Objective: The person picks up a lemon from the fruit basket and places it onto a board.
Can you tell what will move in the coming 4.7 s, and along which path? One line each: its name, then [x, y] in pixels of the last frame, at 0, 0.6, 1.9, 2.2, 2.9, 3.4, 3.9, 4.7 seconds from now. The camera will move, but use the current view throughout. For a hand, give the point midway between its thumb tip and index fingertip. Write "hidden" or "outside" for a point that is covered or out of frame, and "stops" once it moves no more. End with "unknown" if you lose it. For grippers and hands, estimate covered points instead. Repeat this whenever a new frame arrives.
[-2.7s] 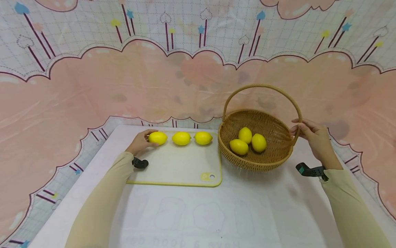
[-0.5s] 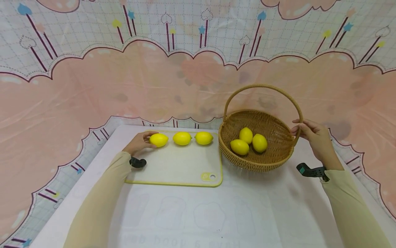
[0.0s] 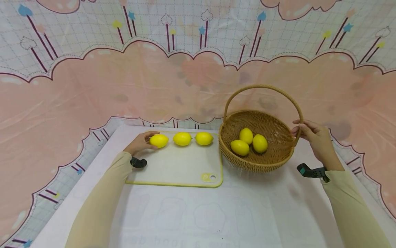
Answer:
left hand: [155, 140] [155, 143] [154, 139] [154, 135] [178, 119] [222, 122] [244, 130] [245, 144]

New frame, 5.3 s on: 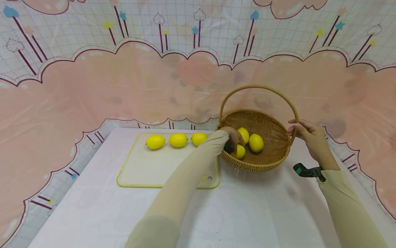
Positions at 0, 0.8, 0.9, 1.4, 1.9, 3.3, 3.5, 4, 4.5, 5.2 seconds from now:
yellow lemon: [239, 152] [243, 153] [243, 153] [246, 153] [248, 154] [249, 136] [243, 130] [215, 129] [195, 140] [194, 156]
left hand: [238, 151] [240, 150] [241, 149] [245, 150] [245, 152] [246, 134] [240, 128] [211, 127] [191, 139] [189, 154]

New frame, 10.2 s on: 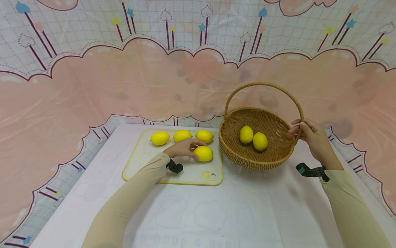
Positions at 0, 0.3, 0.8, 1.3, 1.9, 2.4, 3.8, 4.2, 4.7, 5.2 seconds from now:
yellow lemon: [246, 135] [246, 135] [246, 135] [246, 135] [246, 135] [247, 136] [244, 146] [243, 148] stops
left hand: [199, 152] [200, 152] [199, 149] [210, 125] [246, 121] [248, 128] [239, 140] [240, 146] [242, 146] [242, 149]

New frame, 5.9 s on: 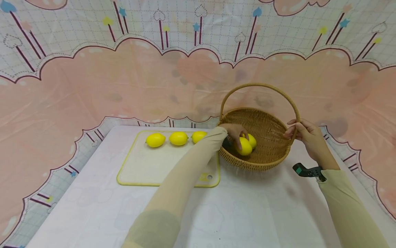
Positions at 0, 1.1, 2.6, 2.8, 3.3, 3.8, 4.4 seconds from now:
yellow lemon: [244, 147] [247, 130] [183, 138] [178, 143] [177, 150] stops
left hand: [242, 145] [244, 130] [180, 139] [176, 143] [174, 151] stops

